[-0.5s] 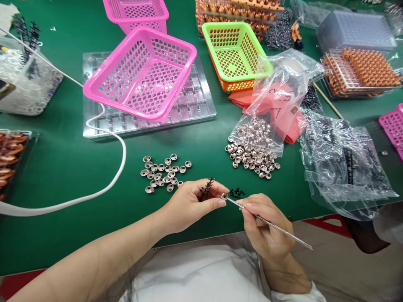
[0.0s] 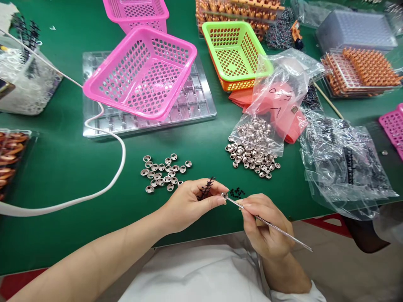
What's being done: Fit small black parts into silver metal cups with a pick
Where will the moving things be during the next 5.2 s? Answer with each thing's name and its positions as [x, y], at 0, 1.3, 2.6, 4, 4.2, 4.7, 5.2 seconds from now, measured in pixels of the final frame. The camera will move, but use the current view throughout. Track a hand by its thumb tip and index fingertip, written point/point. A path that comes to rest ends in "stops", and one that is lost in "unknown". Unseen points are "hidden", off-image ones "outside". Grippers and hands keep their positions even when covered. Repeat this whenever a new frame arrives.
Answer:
thin metal pick: [269, 224] [265, 222] [262, 220] [274, 217] [271, 223] [269, 225] [280, 219]
right hand: [244, 213]/[245, 209] [243, 212]/[242, 208] [241, 211]/[239, 207] [250, 210]/[254, 206] [246, 212]/[248, 208] [245, 214]/[246, 208] [257, 210]/[261, 207]

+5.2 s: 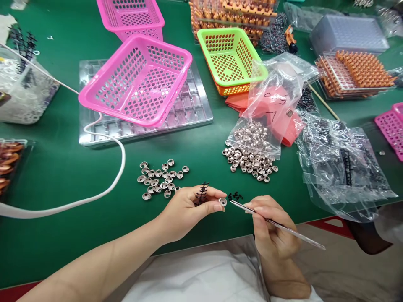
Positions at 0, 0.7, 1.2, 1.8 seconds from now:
thin metal pick: [278, 225] [276, 223] [304, 241] hidden
left hand: [223, 206]/[225, 200] [224, 206]/[226, 200] [227, 206]/[225, 204] [225, 204]/[218, 215]
right hand: [254, 216]/[258, 213] [254, 214]/[257, 213] [285, 228]/[264, 218] [229, 212]/[226, 211]

